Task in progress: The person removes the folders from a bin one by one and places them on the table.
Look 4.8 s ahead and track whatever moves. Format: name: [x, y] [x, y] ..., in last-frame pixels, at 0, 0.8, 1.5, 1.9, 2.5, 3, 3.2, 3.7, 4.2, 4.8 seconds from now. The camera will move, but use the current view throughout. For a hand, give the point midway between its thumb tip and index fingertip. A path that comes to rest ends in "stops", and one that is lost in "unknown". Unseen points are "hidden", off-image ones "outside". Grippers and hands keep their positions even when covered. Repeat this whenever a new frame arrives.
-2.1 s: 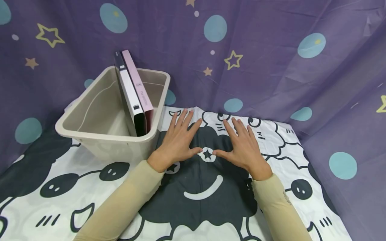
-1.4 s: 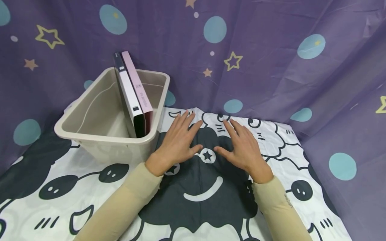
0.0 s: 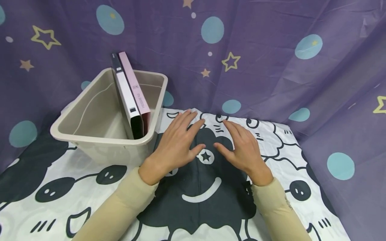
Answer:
right hand: [215, 133] [214, 134] [209, 133] [205, 131] [201, 127] [196, 125] [194, 124] [190, 120] [185, 118] [176, 114]

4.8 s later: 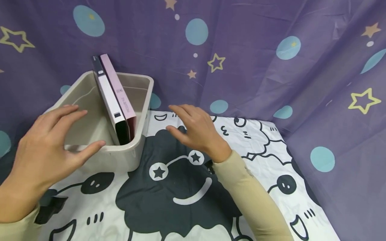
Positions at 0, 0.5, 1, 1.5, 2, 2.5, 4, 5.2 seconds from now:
left hand: [89, 129] [82, 128] [66, 125] [62, 127] [59, 126] [58, 128] [57, 122] [57, 122]
right hand: [164, 117] [158, 115] [153, 113] [145, 109] [135, 105] [130, 100] [120, 99] [121, 101]

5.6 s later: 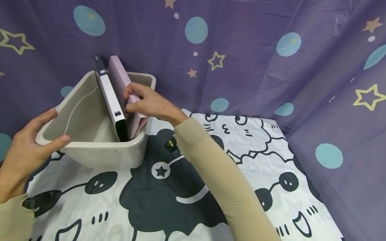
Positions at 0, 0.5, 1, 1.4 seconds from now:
right hand: [121, 104] [123, 104] [126, 102] [131, 98]

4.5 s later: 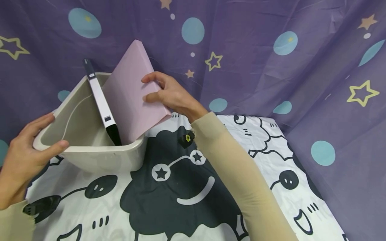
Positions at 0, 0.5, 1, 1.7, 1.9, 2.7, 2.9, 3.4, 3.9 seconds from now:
pink folder: [134, 93] [136, 91] [140, 88] [145, 88] [146, 87] [150, 84] [152, 83] [157, 82] [166, 83]
right hand: [139, 92] [142, 88] [147, 85] [156, 84] [157, 83] [166, 79] [169, 79] [178, 78] [191, 80]

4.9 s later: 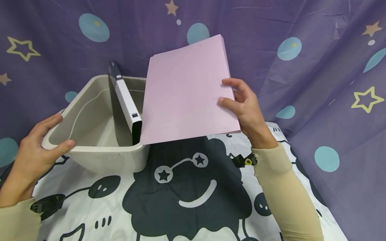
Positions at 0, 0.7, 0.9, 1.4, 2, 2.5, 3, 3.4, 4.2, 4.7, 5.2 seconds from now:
pink folder: [188, 92] [197, 100] [198, 102] [200, 110] [201, 118] [200, 121] [197, 125] [197, 128] [197, 132] [196, 132] [192, 135]
right hand: [217, 91] [225, 100] [226, 103] [228, 110] [226, 119] [225, 123] [223, 127] [222, 130] [222, 132] [220, 132] [216, 134]

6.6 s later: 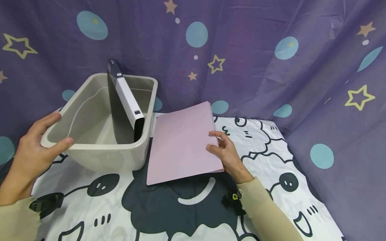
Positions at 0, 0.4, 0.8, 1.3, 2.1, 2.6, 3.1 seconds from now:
right hand: [204, 140] [203, 142] [202, 144] [203, 147] [204, 150] [204, 151] [204, 153]

